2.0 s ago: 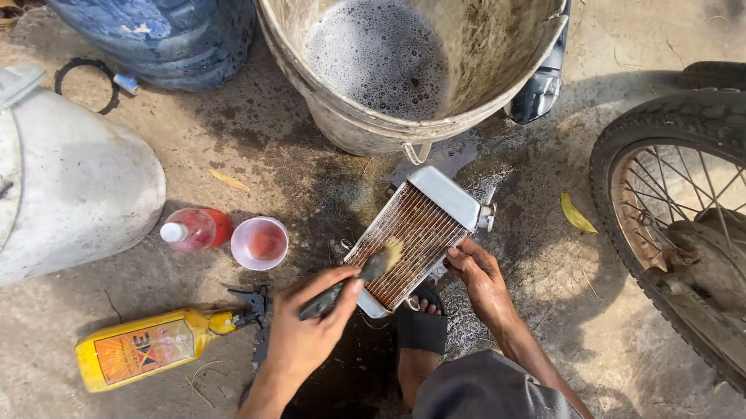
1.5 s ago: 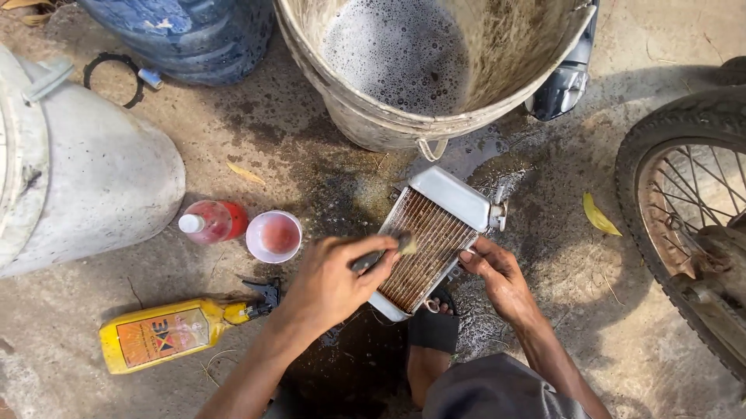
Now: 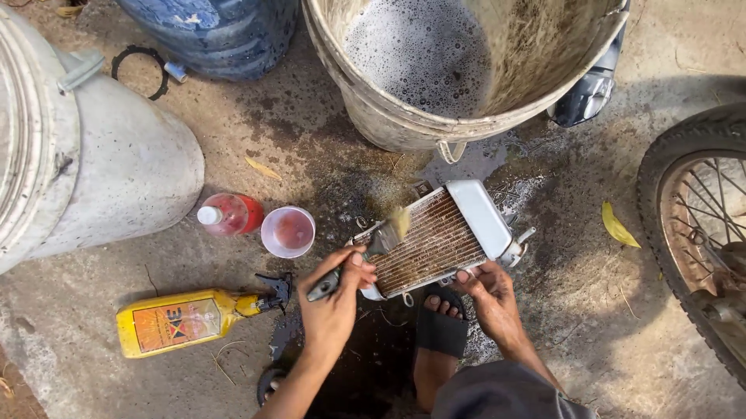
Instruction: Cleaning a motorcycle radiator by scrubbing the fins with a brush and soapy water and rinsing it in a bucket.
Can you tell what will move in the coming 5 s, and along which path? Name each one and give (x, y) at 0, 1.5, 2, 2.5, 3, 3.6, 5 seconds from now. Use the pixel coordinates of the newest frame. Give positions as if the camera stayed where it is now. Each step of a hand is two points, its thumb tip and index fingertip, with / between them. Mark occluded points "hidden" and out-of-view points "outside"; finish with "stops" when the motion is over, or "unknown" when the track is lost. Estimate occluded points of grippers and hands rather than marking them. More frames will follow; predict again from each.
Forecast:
dark-handled paintbrush: (364, 253) (387, 226) (433, 278) (391, 219) (422, 264) (278, 249) (342, 267)
left hand: (366, 275)/(369, 262) (396, 243)/(404, 240) (419, 256)/(424, 259) (401, 237)/(405, 235) (411, 258)/(415, 261) (282, 251)/(279, 245) (348, 273)/(351, 282)
right hand: (470, 279)/(476, 272) (467, 288)/(471, 276) (466, 285)/(466, 279) (457, 282)/(464, 284) (460, 279)/(466, 283) (471, 266)/(477, 273) (467, 272)/(483, 294)

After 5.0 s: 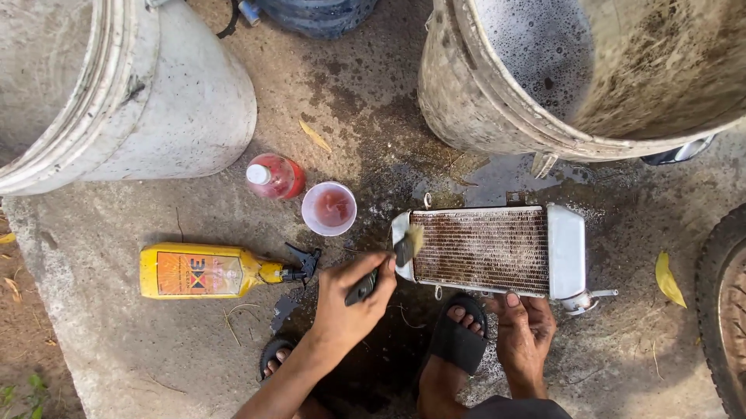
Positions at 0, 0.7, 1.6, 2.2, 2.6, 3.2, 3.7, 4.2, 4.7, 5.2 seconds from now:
small silver motorcycle radiator: (487, 250) (486, 252) (489, 247) (471, 246) (474, 247) (476, 247) (474, 247) (471, 250) (466, 248) (466, 247)
dark-handled paintbrush: (386, 265) (389, 276) (318, 229) (420, 292) (398, 292) (395, 293) (390, 294) (386, 274) (385, 275) (385, 268)
left hand: (391, 273)/(392, 283) (395, 284)/(398, 287) (324, 236)/(320, 226) (415, 293)/(416, 286) (415, 294)/(416, 287) (405, 293)/(405, 287) (403, 299)/(405, 291) (405, 278)/(403, 279) (402, 275)/(400, 279) (401, 264)/(399, 269)
right hand: (509, 298)/(521, 325) (508, 299)/(514, 314) (506, 292)/(515, 298) (494, 294)/(508, 300) (497, 293)/(501, 309) (497, 293)/(494, 300) (498, 292)/(498, 307) (496, 293)/(499, 307) (497, 293)/(495, 293) (495, 291)/(495, 295)

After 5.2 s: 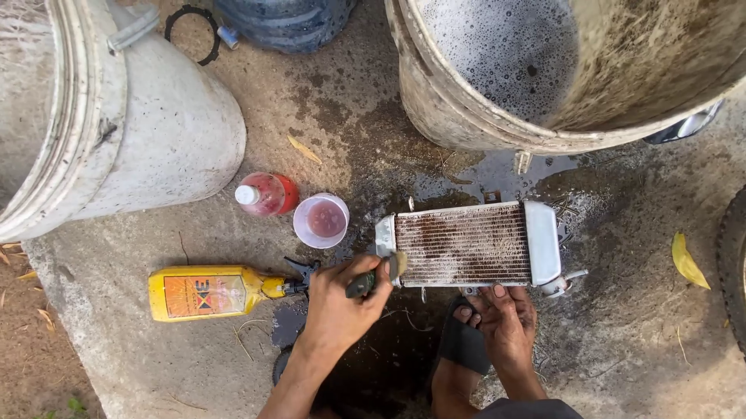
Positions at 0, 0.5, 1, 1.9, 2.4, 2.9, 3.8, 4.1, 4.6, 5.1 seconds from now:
small silver motorcycle radiator: (466, 246) (469, 245) (473, 244) (456, 252) (451, 252) (449, 255) (449, 252) (453, 257) (464, 251) (461, 252)
dark-handled paintbrush: (377, 276) (360, 245) (315, 238) (386, 290) (388, 281) (397, 275) (381, 288) (375, 279) (308, 233) (360, 272)
left hand: (392, 270)/(392, 276) (369, 245)/(367, 247) (328, 242)/(324, 235) (386, 279)/(392, 280) (396, 277)/(398, 284) (409, 279)/(409, 287) (388, 284)/(392, 278) (388, 287)/(394, 283) (315, 237)/(312, 230) (371, 285)/(376, 270)
right hand: (499, 290)/(500, 294) (502, 288)/(505, 292) (502, 287)/(505, 296) (486, 296)/(491, 311) (480, 296)/(484, 305) (475, 299)/(482, 311) (477, 299)/(487, 314) (479, 302)/(485, 314) (488, 290)/(493, 304) (489, 295)/(497, 303)

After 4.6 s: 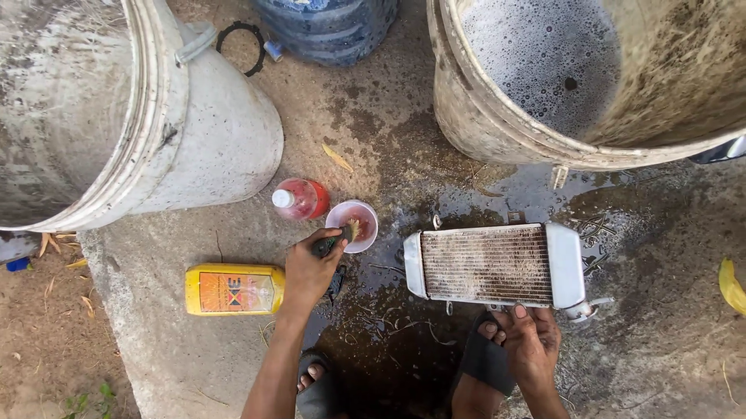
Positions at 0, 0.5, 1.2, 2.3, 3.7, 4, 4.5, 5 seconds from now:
small silver motorcycle radiator: (492, 265) (489, 267) (488, 272) (491, 275) (498, 273) (513, 260) (476, 258) (473, 261)
dark-handled paintbrush: (337, 239) (387, 279) (424, 318) (427, 317) (408, 314) (355, 242) (472, 321) (457, 313)
left hand: (344, 243)/(341, 235) (397, 293)/(403, 278) (413, 332)/(424, 314) (413, 330)/(425, 313) (412, 325)/(415, 312) (361, 251)/(357, 240) (469, 322)/(474, 304) (468, 324)/(478, 309)
right hand: (517, 307)/(521, 322) (517, 312)/(525, 321) (506, 324)/(515, 347) (502, 329)/(518, 357) (514, 323)/(520, 339) (532, 306)/(529, 322) (507, 306)/(509, 313) (503, 309)/(512, 323)

